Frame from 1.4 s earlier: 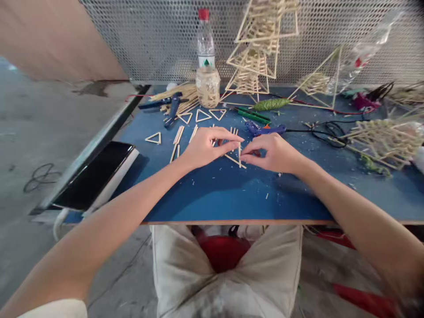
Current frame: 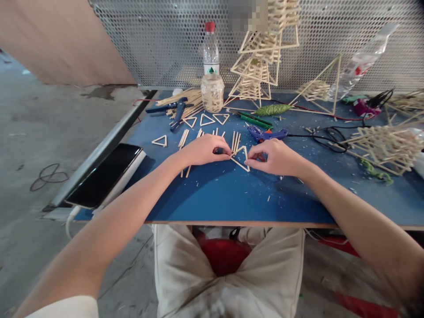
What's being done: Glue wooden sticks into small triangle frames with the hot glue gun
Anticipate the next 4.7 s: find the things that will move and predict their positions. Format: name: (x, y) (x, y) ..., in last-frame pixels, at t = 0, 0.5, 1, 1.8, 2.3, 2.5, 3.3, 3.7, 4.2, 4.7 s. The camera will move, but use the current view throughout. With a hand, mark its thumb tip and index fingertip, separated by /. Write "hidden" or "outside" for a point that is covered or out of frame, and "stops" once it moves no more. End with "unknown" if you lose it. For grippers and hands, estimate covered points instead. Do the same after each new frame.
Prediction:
V-shaped glued stick frame: (243, 151) (243, 151) (244, 151) (248, 146) (242, 139) (234, 143) (225, 136) (224, 139) (231, 139) (232, 140)
blue hot glue gun: (262, 135) (262, 135) (262, 135) (262, 135) (265, 137) (266, 137) (292, 117) (282, 125) (277, 130) (279, 129)
left hand: (230, 158)/(229, 159) (229, 157)/(229, 159) (230, 157)/(230, 158) (232, 148)/(228, 149) (223, 128)/(222, 130) (221, 128)/(219, 130) (220, 129)/(222, 119) (228, 139)/(230, 120) (234, 137)/(231, 122) (236, 139)/(233, 125)
right hand: (247, 163)/(252, 166) (248, 165)/(253, 169) (248, 166)/(252, 170) (268, 139)/(263, 140) (279, 142)/(273, 136) (279, 139)/(274, 132) (275, 128)/(267, 132) (270, 136)/(261, 141) (271, 134)/(268, 148) (273, 133)/(275, 149)

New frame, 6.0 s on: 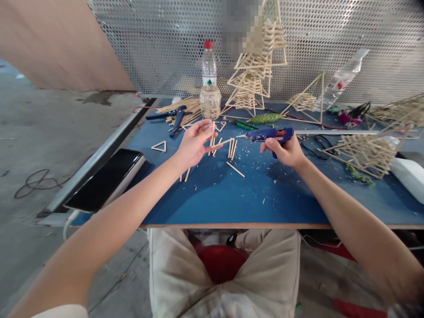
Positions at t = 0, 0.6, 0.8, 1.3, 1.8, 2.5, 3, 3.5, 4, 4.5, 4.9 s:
V-shaped glued stick frame: (216, 145) (217, 144) (217, 144) (217, 144) (216, 145) (215, 144) (217, 133) (215, 129) (220, 132) stops
blue hot glue gun: (270, 135) (268, 135) (268, 135) (268, 135) (268, 135) (268, 137) (265, 138) (272, 127) (263, 150) stops
right hand: (264, 137)/(265, 153) (262, 139)/(268, 153) (262, 139)/(269, 153) (262, 140)/(269, 153) (262, 139)/(268, 153) (262, 141)/(263, 155) (255, 145)/(259, 154) (269, 138)/(272, 129) (247, 158)/(254, 158) (248, 173)/(251, 175) (250, 171)/(244, 168)

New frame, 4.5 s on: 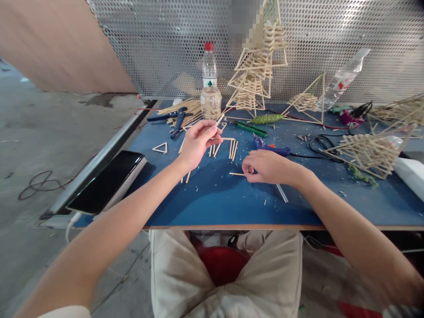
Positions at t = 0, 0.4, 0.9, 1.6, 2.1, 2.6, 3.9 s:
V-shaped glued stick frame: (220, 132) (221, 133) (228, 142) (233, 148) (233, 150) (234, 150) (237, 153)
short wooden stick: (238, 174) (242, 167) (252, 147) (249, 154) stops
left hand: (218, 128)/(216, 126) (218, 130)/(217, 127) (227, 140)/(227, 135) (234, 143)/(231, 141) (236, 144)/(233, 143) (237, 146)/(234, 144) (240, 147)/(235, 148)
right hand: (249, 174)/(252, 176) (252, 172)/(245, 169) (245, 150)/(251, 152) (244, 155)/(249, 152) (244, 154)/(248, 151) (244, 154)/(248, 150) (242, 156)/(246, 154)

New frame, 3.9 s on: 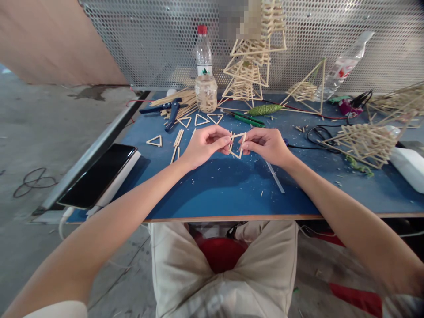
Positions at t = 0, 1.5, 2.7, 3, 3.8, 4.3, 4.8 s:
short wooden stick: (242, 146) (247, 138) stops
left hand: (235, 138)/(231, 139) (233, 140)/(230, 129) stops
right hand: (237, 147)/(242, 146) (243, 137)/(247, 138) stops

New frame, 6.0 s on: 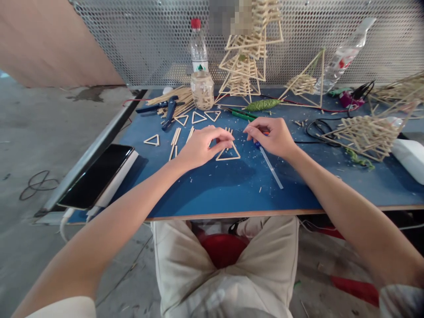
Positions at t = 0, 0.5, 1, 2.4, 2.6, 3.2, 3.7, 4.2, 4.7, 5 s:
V-shaped glued stick frame: (229, 149) (229, 149) (229, 149) (232, 132) (230, 131) (230, 139) (230, 140) (236, 130) (235, 127) (236, 124)
short wooden stick: (228, 159) (228, 159) (228, 159) (236, 139) (234, 139) (234, 148) (234, 150) (239, 139) (237, 139) (235, 136)
left hand: (234, 142)/(233, 142) (236, 148)/(232, 147) (233, 149)/(231, 149) (226, 130)/(220, 124) (225, 130)/(222, 129) (233, 135)/(228, 139) (233, 136)/(227, 142) (231, 136)/(226, 125) (234, 146)/(229, 126) (231, 137)/(228, 125)
right hand: (243, 129)/(245, 136) (241, 132)/(244, 139) (241, 132)/(245, 139) (241, 131)/(248, 128) (241, 132)/(245, 128) (236, 139)/(230, 133) (235, 139)/(230, 134) (240, 129)/(239, 121) (239, 126)/(241, 115) (240, 129)/(245, 110)

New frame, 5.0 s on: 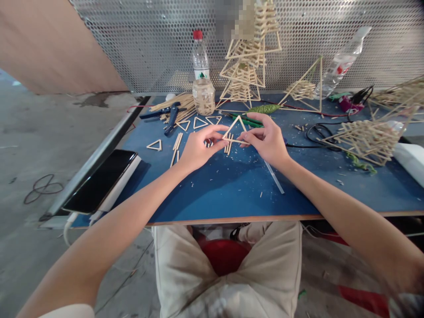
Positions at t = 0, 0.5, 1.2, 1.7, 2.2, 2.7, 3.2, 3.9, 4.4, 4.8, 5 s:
V-shaped glued stick frame: (236, 130) (235, 132) (235, 132) (234, 133) (234, 133) (235, 138) (236, 147) stops
short wooden stick: (235, 141) (234, 143) (233, 142) (232, 143) (232, 140) (229, 144) (231, 151) stops
left hand: (231, 142)/(228, 131) (232, 140)/(229, 132) (230, 141)/(228, 132) (229, 139)/(228, 132) (226, 133)/(224, 129) (225, 137)/(224, 134) (226, 143)/(228, 141) (228, 143)/(229, 143) stops
right hand: (240, 134)/(246, 116) (237, 138)/(246, 110) (237, 138)/(244, 114) (236, 137)/(243, 113) (236, 136)/(241, 113) (239, 146)/(239, 119) (249, 139)/(248, 141) stops

